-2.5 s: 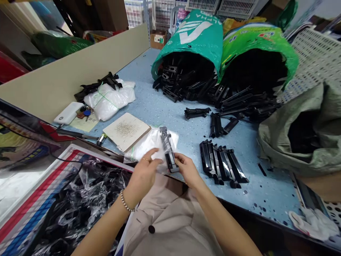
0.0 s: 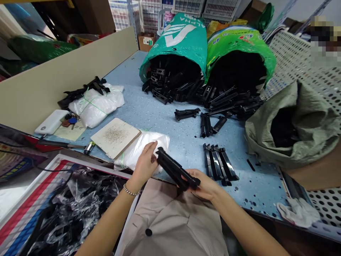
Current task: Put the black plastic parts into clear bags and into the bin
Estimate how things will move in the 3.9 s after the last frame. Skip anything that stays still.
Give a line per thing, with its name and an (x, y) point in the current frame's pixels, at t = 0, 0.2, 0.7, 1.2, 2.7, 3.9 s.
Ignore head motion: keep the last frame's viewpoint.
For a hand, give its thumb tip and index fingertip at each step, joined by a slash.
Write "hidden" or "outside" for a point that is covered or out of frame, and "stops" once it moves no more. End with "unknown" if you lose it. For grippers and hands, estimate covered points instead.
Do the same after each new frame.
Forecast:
set of black plastic parts: (177, 169) (181, 168) (85, 226) (99, 215) hidden hidden
set of black plastic parts: (213, 163) (213, 163) (213, 163) (198, 161) (161, 146) (165, 145)
clear plastic bag: (153, 149) (165, 152) (83, 218) (99, 214) hidden hidden
left hand: (157, 159)/(160, 143) (162, 171)/(172, 155) (100, 233)/(101, 227) (122, 190)/(124, 192) (153, 155)/(151, 155) (150, 151)/(146, 153)
right hand: (182, 177)/(182, 182) (181, 171)/(179, 175) (203, 162)/(199, 160) (205, 167)/(205, 160) (165, 153)/(162, 151) (166, 153)/(162, 152)

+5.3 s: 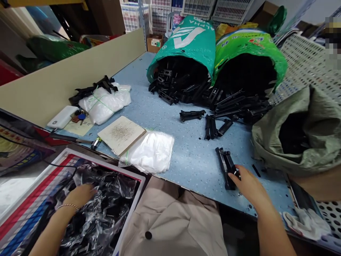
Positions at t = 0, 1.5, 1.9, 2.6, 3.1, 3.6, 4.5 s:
set of black plastic parts: (228, 168) (177, 155) (169, 151) (162, 166) (141, 165) hidden hidden
set of black plastic parts: (210, 127) (210, 127) (210, 127) (210, 127) (210, 127) (211, 126) (198, 160)
clear plastic bag: (152, 151) (155, 151) (153, 150) (153, 151) (141, 158) hidden hidden
left hand: (103, 187)/(95, 195) (144, 153)/(149, 147) (158, 155)/(153, 148) (146, 158)/(155, 142) (147, 200)/(157, 185) unknown
right hand: (232, 172)/(235, 167) (176, 164)/(168, 161) (168, 161)/(164, 157) (169, 175)/(165, 177) (157, 186)/(152, 171) (213, 130)/(214, 125) (205, 160)/(200, 167)

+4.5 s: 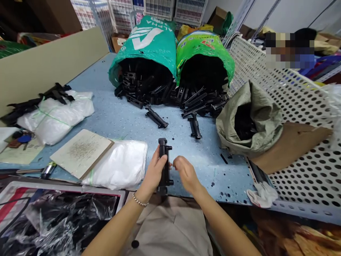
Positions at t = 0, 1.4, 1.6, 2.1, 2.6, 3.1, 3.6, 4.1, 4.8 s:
set of black plastic parts: (164, 166) (178, 173) (178, 173) (181, 170) (186, 166) (176, 174) (171, 183) (170, 188) (166, 193)
set of black plastic parts: (194, 127) (171, 164) (161, 159) (163, 168) (165, 160) stops
left hand: (168, 156)/(165, 146) (175, 153)/(175, 152) (166, 148)/(168, 152) (162, 160)/(160, 151) (197, 178)/(178, 150) (182, 178)/(180, 156) (180, 187)/(183, 176) (179, 200)/(183, 180) (174, 203)/(179, 187)
right hand: (175, 163)/(173, 170) (179, 142)/(179, 144) (175, 150)/(172, 156) (183, 160)/(182, 154) (193, 153)/(190, 153) (186, 158)/(190, 170) (190, 175)/(191, 182) (191, 180)/(199, 203) (182, 190)/(187, 204)

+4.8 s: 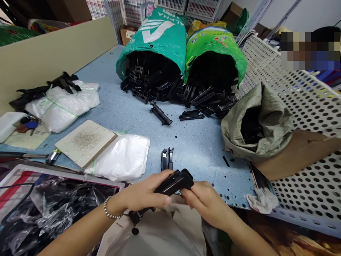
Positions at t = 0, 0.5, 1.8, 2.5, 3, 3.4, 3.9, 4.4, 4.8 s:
set of black plastic parts: (168, 189) (170, 178) (163, 183) (164, 181) (162, 181) hidden hidden hidden (184, 160)
left hand: (174, 200)/(180, 185) (177, 190)/(179, 162) (175, 189)/(176, 163) (166, 165)/(168, 164) (165, 167)/(162, 156) (164, 165)/(162, 157) (165, 162)/(162, 155) (163, 157)/(160, 151) (168, 158)/(169, 148)
right hand: (183, 188)/(187, 202) (189, 169)/(188, 187) (184, 178)/(183, 179) (177, 170)/(180, 169) (172, 162)/(174, 164) (173, 163)/(173, 163) (173, 160)/(170, 159) (172, 157)/(172, 156) (186, 161)/(182, 154)

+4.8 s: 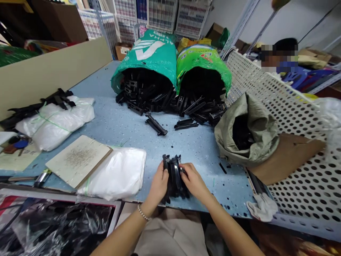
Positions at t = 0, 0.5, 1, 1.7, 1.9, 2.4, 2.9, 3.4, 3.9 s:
set of black plastic parts: (178, 176) (196, 176) stops
set of black plastic parts: (167, 178) (185, 180) stops
set of black plastic parts: (156, 125) (156, 125) (156, 125) (153, 122) (156, 125) (164, 168) (158, 163) (167, 185) (167, 185)
set of black plastic parts: (185, 124) (183, 122) (171, 167) (171, 179) (168, 179) (179, 180) stops
set of black plastic parts: hidden hidden hidden hidden hidden hidden hidden (195, 103) (169, 160)
left hand: (165, 170)/(166, 159) (167, 171)/(166, 160) (174, 162)/(164, 146) (171, 171)/(165, 168) (167, 164)/(164, 165) (171, 158)/(170, 154) (163, 153)/(158, 150) (161, 166)/(158, 156) (173, 154)/(170, 144)
right hand: (183, 172)/(179, 164) (183, 126)/(179, 118) (176, 146)/(177, 153) (159, 130)/(159, 127) (160, 130)/(158, 132) (172, 145)/(172, 152) (163, 178)/(163, 176) (192, 107)/(187, 103) (177, 146)/(175, 141)

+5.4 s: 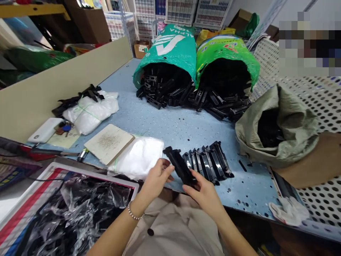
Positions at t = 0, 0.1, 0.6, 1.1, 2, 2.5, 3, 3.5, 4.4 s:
set of black plastic parts: (189, 164) (189, 164) (189, 164) (189, 164) (189, 164) (189, 164) (189, 164) (187, 173) (172, 177)
set of black plastic parts: (180, 166) (183, 166) (164, 155) (153, 153) (135, 164) hidden hidden hidden hidden
clear plastic bag: (142, 156) (142, 156) (141, 157) (136, 160) (129, 162) hidden hidden hidden hidden
clear plastic bag: hidden hidden hidden hidden hidden (145, 157) (149, 153) (150, 159) (157, 162)
left hand: (173, 167)/(169, 166) (162, 168)/(158, 167) (147, 162)/(144, 165) (130, 162)/(132, 164) (137, 194)/(146, 178) (131, 199)/(136, 196) (164, 164)/(158, 161) (146, 163)/(153, 162) (155, 177)/(166, 162)
right hand: (184, 187)/(186, 170) (184, 186)/(185, 172) (168, 172)/(163, 167) (160, 163)/(158, 163) (146, 183)/(143, 171) (160, 157)/(159, 151) (156, 157)/(161, 152) (189, 161)/(186, 156) (180, 182)/(177, 187)

